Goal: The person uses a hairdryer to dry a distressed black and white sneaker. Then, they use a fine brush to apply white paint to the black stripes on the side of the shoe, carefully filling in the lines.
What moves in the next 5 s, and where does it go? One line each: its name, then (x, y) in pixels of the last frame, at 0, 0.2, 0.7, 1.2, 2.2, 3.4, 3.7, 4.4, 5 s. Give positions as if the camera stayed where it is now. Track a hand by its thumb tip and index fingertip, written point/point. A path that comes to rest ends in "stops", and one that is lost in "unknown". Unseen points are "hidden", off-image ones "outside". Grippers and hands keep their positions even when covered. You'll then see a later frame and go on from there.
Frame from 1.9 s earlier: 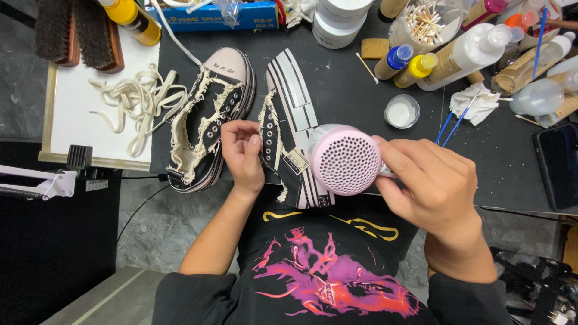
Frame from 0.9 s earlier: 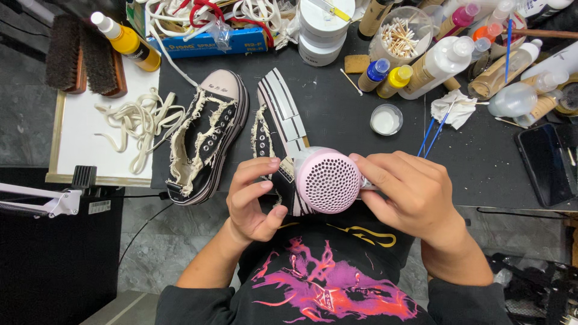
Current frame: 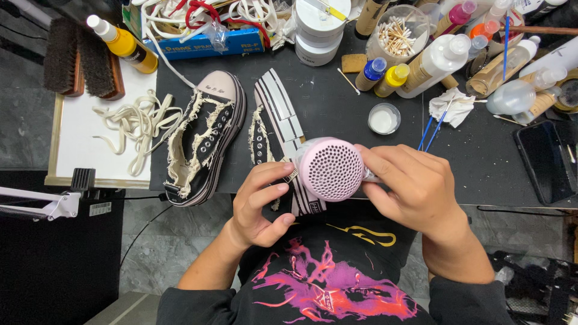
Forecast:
pink and white hairdryer: (330, 168) (325, 174) (328, 179) (341, 158) (400, 152) (381, 172) (396, 178) (396, 187) (369, 176)
frayed black and white sneaker: (278, 142) (277, 142) (277, 142) (281, 142) (292, 145) (299, 140) (294, 143) (285, 147) (293, 146)
left hand: (293, 212)/(284, 184) (298, 207)/(287, 178) (296, 211)/(287, 184) (281, 200)/(269, 179) (289, 200)/(269, 201) (297, 200)/(282, 200) (292, 202)/(281, 197) (282, 203)/(272, 193) (284, 200)/(277, 190)
right hand: (370, 177)/(359, 147) (366, 183)/(354, 152) (367, 185)/(357, 154) (378, 176)/(373, 146) (408, 170)/(416, 157) (397, 176)/(401, 164) (402, 180)/(410, 168) (389, 189)/(404, 174) (376, 176)/(385, 166)

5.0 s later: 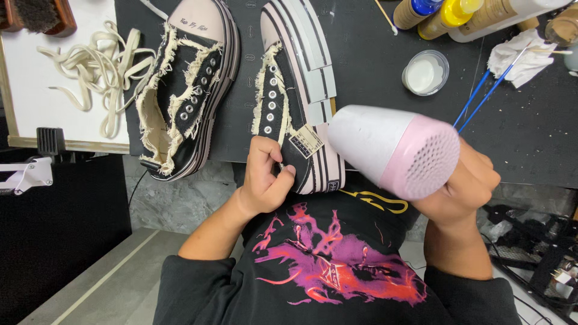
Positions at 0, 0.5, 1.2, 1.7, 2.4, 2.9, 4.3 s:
pink and white hairdryer: (397, 150) (414, 133) (394, 141) (408, 140) (408, 144) (411, 150) (415, 150)
frayed black and white sneaker: (299, 99) (304, 94) (305, 95) (306, 95) (306, 96) (309, 97) (312, 101)
left hand: (286, 167)/(278, 157) (294, 151)/(279, 148) (295, 150)/(276, 141) (297, 152)/(276, 124) (300, 139)/(274, 91) (285, 113)/(269, 68) (293, 134)/(268, 74)
right hand: (407, 150)/(422, 139) (422, 134)/(436, 126) (412, 140)/(424, 132) (417, 146)/(430, 135) (413, 144)/(426, 133) (413, 149)/(429, 137) (417, 149)/(436, 135)

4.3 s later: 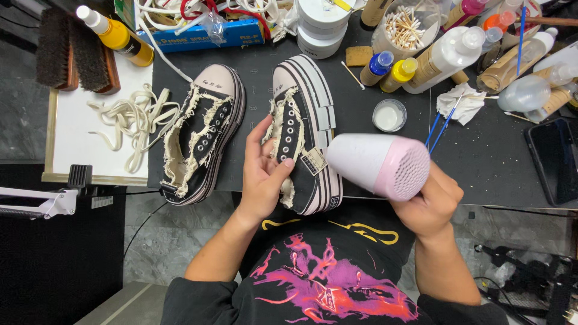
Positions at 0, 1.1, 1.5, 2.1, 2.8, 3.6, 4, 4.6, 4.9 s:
pink and white hairdryer: (381, 164) (394, 178) (403, 161) (523, 154) (522, 153) (515, 150) stops
frayed black and white sneaker: (303, 135) (304, 129) (304, 130) (294, 132) (298, 154) (309, 157) (310, 159) (311, 164) (312, 168)
left hand: (290, 161)/(270, 117) (293, 172)/(283, 132) (292, 174)/(280, 134) (283, 164)/(273, 129) (290, 171)/(286, 132) (305, 189)/(298, 144) (307, 194)/(300, 147) (304, 196)/(300, 146) (304, 198)/(303, 149)
right hand: (390, 171)/(402, 158) (395, 177)/(411, 163) (397, 170)/(414, 155) (482, 186)/(538, 174) (493, 187)/(523, 177) (342, 229)/(347, 190) (342, 233)/(344, 196) (353, 225)/(354, 192) (355, 208)/(358, 190)

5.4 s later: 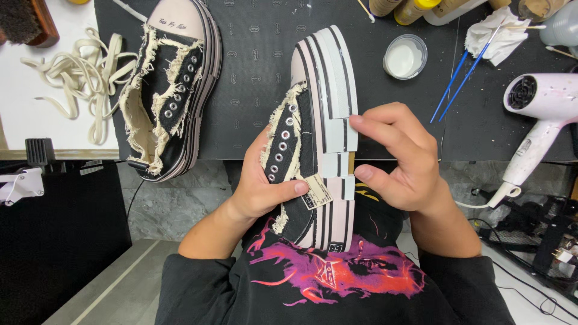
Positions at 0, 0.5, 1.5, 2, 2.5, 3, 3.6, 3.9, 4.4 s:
frayed black and white sneaker: (313, 144) (315, 146) (303, 117) (282, 109) (292, 124) (222, 101) (303, 127) (318, 111) (311, 107)
fine blue paintbrush: (470, 72) (470, 72) (470, 72) (470, 72) (488, 84) (389, 117) (504, 129) (518, 102) (507, 102)
left hand: (305, 184)/(303, 119) (302, 193)/(305, 129) (294, 156)/(289, 91) (266, 128)/(259, 70) (278, 132)/(274, 88) (201, 125)/(202, 69) (288, 134)/(288, 89) (302, 126)/(301, 82) (298, 124)/(295, 84)
right hand: (355, 169)/(359, 122) (359, 199)/(351, 167) (469, 85)/(486, 66) (470, 68)/(481, 60) (489, 89)/(501, 78) (394, 122)/(393, 112) (502, 117)/(505, 108) (520, 104)/(521, 93) (517, 94)/(520, 81)

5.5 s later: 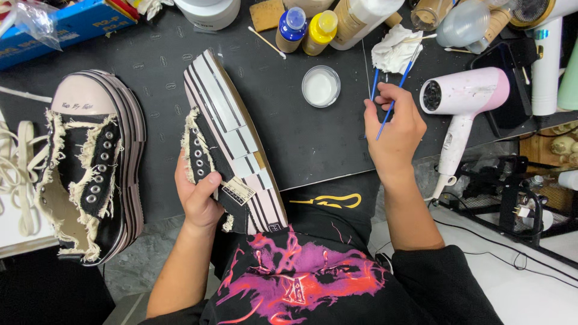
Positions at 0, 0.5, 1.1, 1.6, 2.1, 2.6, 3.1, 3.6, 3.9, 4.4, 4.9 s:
fine blue paintbrush: (397, 94) (405, 113) (403, 118) (423, 86) (422, 94) (370, 98) (366, 91) stops
fine blue paintbrush: (375, 86) (375, 102) (371, 109) (402, 75) (392, 74) stops
right hand: (367, 92)/(382, 74) (373, 120)/(389, 106) (372, 120)/(388, 106) (397, 89)/(411, 74) (397, 82)/(412, 65) (364, 76)/(353, 77) (358, 65)/(348, 69) (356, 72)/(345, 69) (357, 76)/(347, 76) (364, 71)/(354, 72) (371, 74)/(359, 73)

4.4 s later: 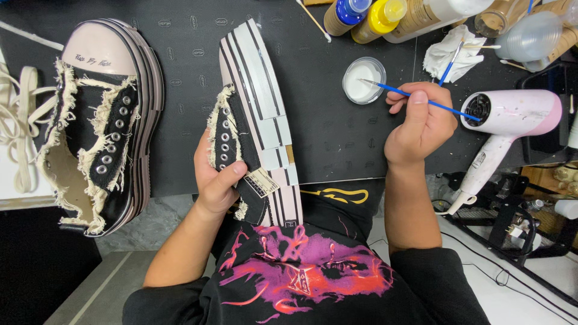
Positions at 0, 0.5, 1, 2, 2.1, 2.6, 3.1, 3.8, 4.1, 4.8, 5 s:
frayed black and white sneaker: (255, 128) (251, 131) (252, 130) (252, 131) (252, 131) (263, 142) (299, 170) (325, 183) (308, 189) (292, 190) (283, 194)
fine blue paintbrush: (420, 99) (418, 100) (417, 104) (429, 113) (430, 111) (448, 157) (410, 154) (401, 105) (373, 119) (367, 196) (356, 199)
left hand: (240, 163)/(236, 116) (239, 169)/(234, 117) (254, 181)/(236, 118) (257, 176)/(238, 119) (258, 177)/(237, 118) (277, 188)/(247, 150) (300, 286)/(316, 256) (292, 174)/(288, 119) (308, 159)/(279, 93) (275, 155)/(239, 111) (263, 156)/(234, 108)
right hand: (424, 73)/(409, 70) (431, 77)/(414, 73) (432, 83)/(417, 75) (464, 98)/(434, 92) (469, 99)/(438, 93) (486, 168)/(461, 149) (438, 171)/(414, 154) (434, 115)/(405, 94) (402, 129)/(375, 106) (374, 199)/(358, 191) (355, 202)/(344, 193)

